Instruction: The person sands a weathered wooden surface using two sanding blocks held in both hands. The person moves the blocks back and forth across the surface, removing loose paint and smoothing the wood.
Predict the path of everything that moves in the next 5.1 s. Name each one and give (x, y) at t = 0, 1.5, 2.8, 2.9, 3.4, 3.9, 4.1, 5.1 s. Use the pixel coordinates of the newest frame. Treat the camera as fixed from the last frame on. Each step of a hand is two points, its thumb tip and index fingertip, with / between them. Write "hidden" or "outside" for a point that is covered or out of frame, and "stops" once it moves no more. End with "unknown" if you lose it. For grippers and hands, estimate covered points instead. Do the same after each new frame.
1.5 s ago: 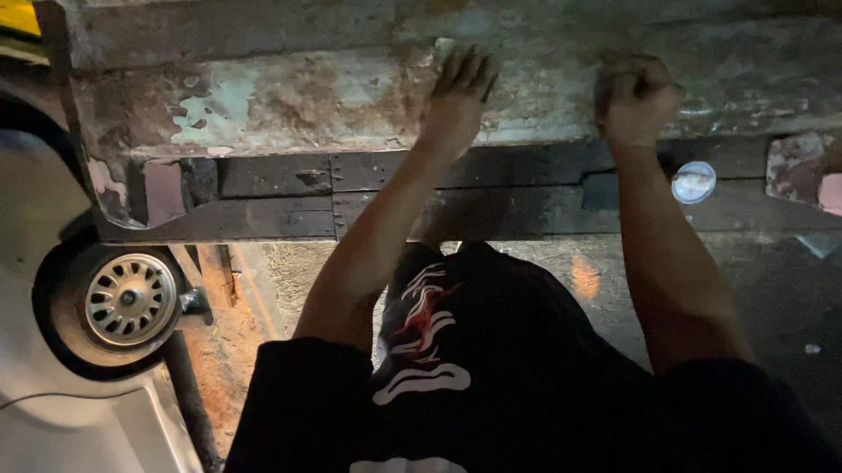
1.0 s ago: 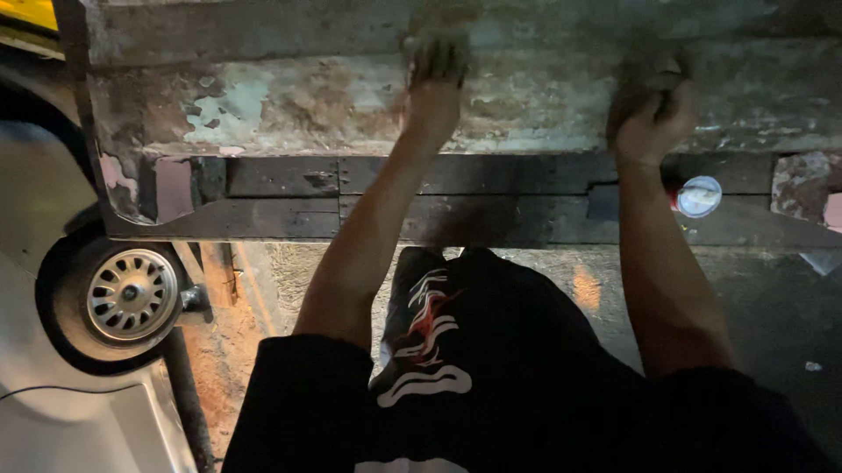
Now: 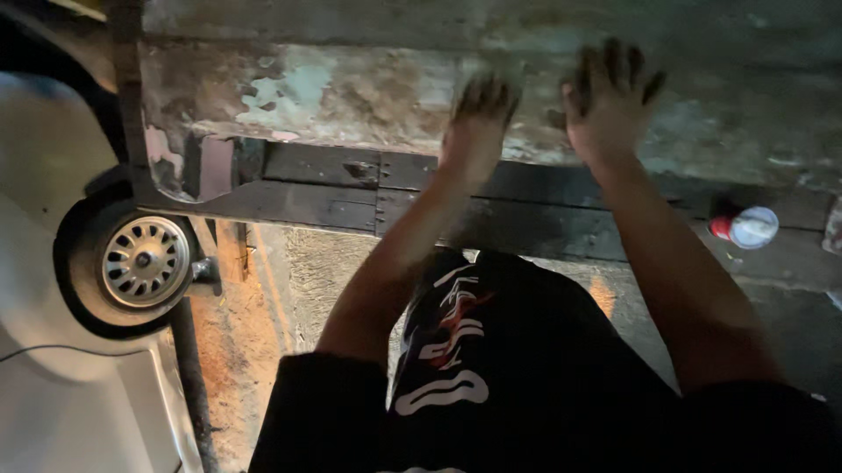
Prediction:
grey-green sanding pad: (483, 96) (486, 120) (419, 43) (427, 57) (454, 90) (488, 78) (484, 141) (499, 129)
left hand: (495, 119)/(508, 89) (509, 146)/(516, 114) (436, 70)/(445, 46) (438, 82)/(447, 58) (466, 121)/(476, 100) (504, 115)/(511, 77) (486, 173)/(508, 140) (512, 157)/(524, 121)
right hand: (566, 80)/(591, 44) (582, 90)/(598, 60) (579, 74)/(598, 49) (580, 74)/(597, 46) (583, 76)/(601, 52) (595, 91)/(606, 56) (600, 93)/(613, 55) (670, 101)/(684, 74)

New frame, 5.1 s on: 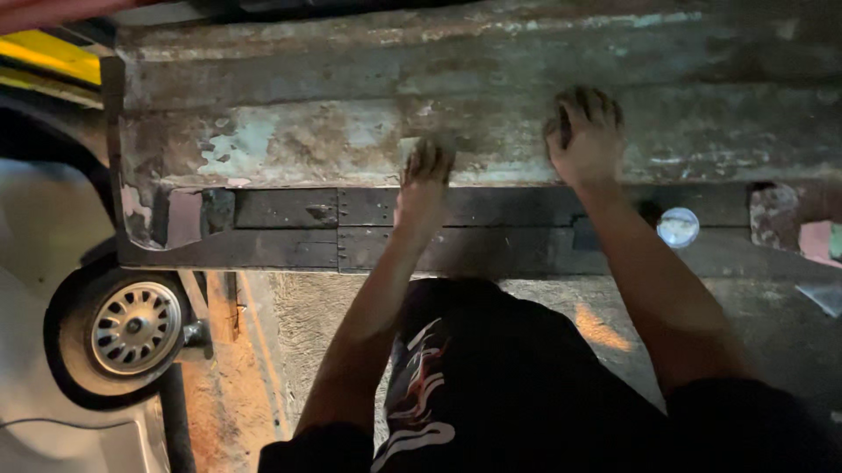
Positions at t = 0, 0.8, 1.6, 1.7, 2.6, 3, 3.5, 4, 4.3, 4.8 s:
grey-green sanding pad: (425, 158) (427, 88) (472, 155) (472, 144) (446, 160) (428, 169) (405, 160) (390, 167) (392, 133) (402, 137)
left hand: (440, 180)/(445, 148) (450, 103)/(455, 79) (486, 180)/(496, 147) (490, 157)/(492, 127) (451, 183)/(466, 152) (442, 199)/(444, 164) (425, 185)/(423, 156) (409, 188)/(410, 159) (414, 145)/(409, 116) (419, 154)/(419, 123)
right hand: (555, 119)/(562, 97) (553, 126)/(562, 101) (551, 124)/(560, 105) (548, 130)/(560, 106) (554, 129)/(563, 106) (560, 130)/(566, 107) (563, 131)/(561, 113) (452, 158)/(457, 124) (453, 156)/(457, 126) (468, 142)/(473, 115)

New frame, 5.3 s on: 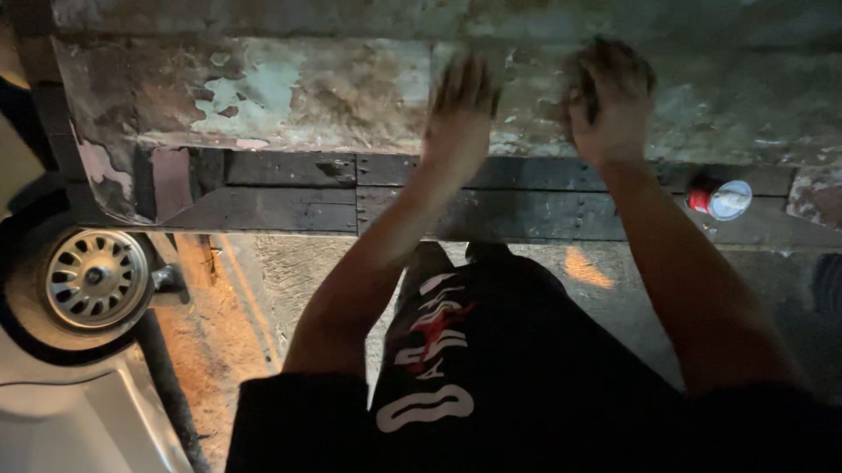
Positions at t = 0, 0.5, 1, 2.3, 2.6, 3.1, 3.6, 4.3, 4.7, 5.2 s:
grey-green sanding pad: (464, 79) (474, 113) (463, 108) (452, 60) (457, 120) (420, 146) (409, 128) (415, 72) (418, 93) (418, 102)
left hand: (475, 113)/(489, 77) (488, 144)/(497, 106) (486, 135)/(490, 103) (480, 80)/(471, 44) (483, 136)/(485, 109) (440, 169)/(446, 134) (434, 142)/(429, 116) (434, 101)/(434, 60) (442, 115)/(437, 76) (438, 124)/(438, 85)
right hand: (580, 94)/(586, 60) (577, 87)/(584, 55) (579, 91)/(584, 64) (571, 91)/(578, 62) (572, 93)/(575, 60) (580, 89)/(584, 61) (583, 92)/(588, 66) (588, 99)/(591, 69) (578, 98)/(581, 73) (550, 82)/(561, 55)

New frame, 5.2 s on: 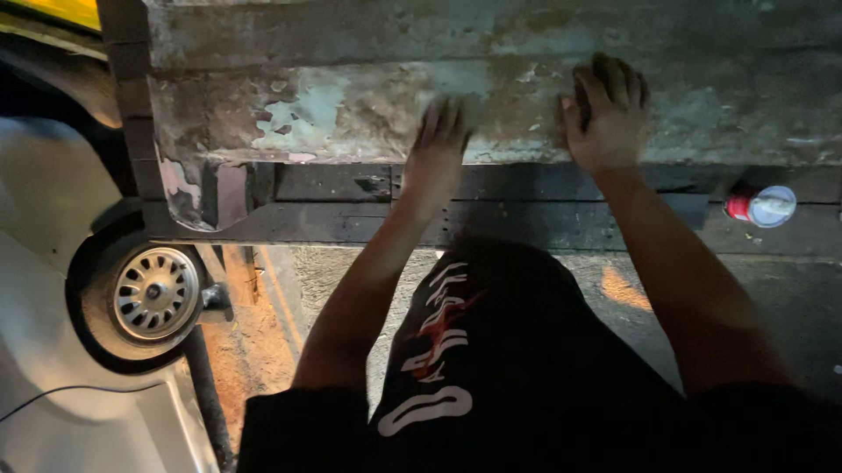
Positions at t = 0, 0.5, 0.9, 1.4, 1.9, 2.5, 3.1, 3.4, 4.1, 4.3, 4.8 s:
grey-green sanding pad: (443, 120) (441, 118) (441, 130) (441, 127) (437, 105) (437, 100) (441, 115) (445, 95) (460, 116) (465, 122) (480, 107)
left hand: (463, 139)/(462, 103) (466, 136)/(458, 103) (444, 159)/(465, 117) (460, 147)/(464, 121) (453, 135)/(456, 105) (459, 111)/(459, 87) (457, 139)/(462, 109) (467, 109)/(466, 82) (474, 146)/(483, 120) (487, 142)/(489, 110) (505, 125)/(500, 95)
right hand: (569, 95)/(578, 70) (571, 93)/(580, 67) (570, 95)/(580, 69) (567, 92)/(579, 60) (563, 81)/(569, 54) (564, 104)/(574, 76) (562, 100)/(572, 72) (565, 100)/(572, 68) (566, 93)/(574, 68) (567, 92)/(571, 68) (562, 102)/(566, 76)

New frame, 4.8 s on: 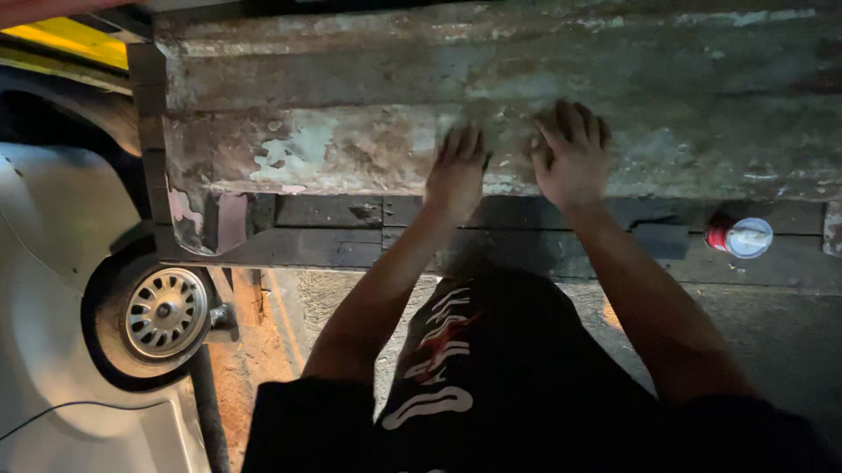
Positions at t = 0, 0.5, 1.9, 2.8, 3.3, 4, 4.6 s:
grey-green sanding pad: (462, 145) (458, 147) (408, 136) (428, 147) (471, 134) (481, 167) (455, 157)
left hand: (486, 162)/(481, 134) (484, 159)/(471, 129) (426, 150)/(425, 123) (420, 177)/(446, 137) (482, 151)/(495, 121) (493, 193)/(500, 164) (472, 179)/(476, 148)
right hand: (538, 141)/(541, 117) (530, 141)/(536, 112) (534, 164)/(546, 129) (547, 143)/(556, 110) (552, 136)/(561, 103) (562, 138)/(565, 111) (558, 145)/(562, 121)

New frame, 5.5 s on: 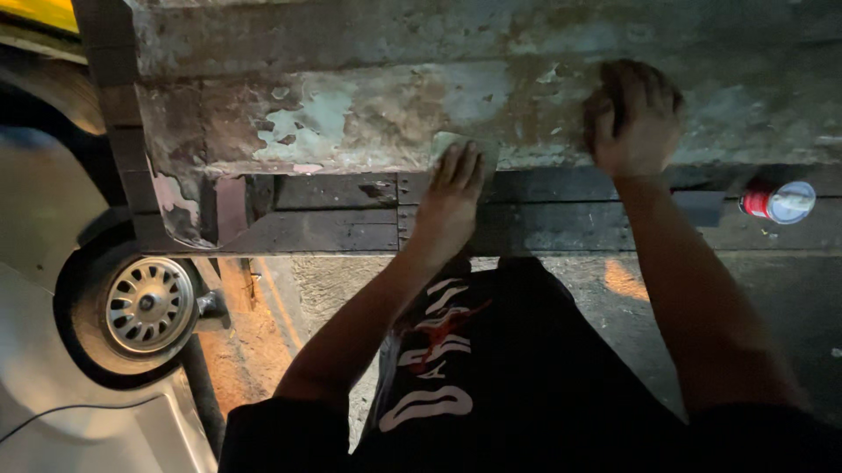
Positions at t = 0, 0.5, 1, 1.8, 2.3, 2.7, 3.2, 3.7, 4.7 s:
grey-green sanding pad: (462, 156) (457, 155) (481, 149) (473, 107) (475, 113) (480, 96) (479, 70) (478, 90) (482, 104)
left hand: (467, 195)/(479, 153) (465, 195)/(473, 158) (497, 174)/(505, 141) (499, 137)/(494, 110) (499, 139)/(493, 110) (505, 118)/(501, 88) (498, 100)/(496, 57) (501, 110)/(500, 85) (506, 125)/(511, 95)
right hand: (604, 101)/(613, 68) (609, 95)/(616, 64) (602, 96)/(609, 61) (595, 103)/(603, 66) (591, 101)/(601, 65) (582, 111)/(597, 66) (577, 111)/(593, 69) (572, 115)/(587, 74) (586, 107)/(586, 83)

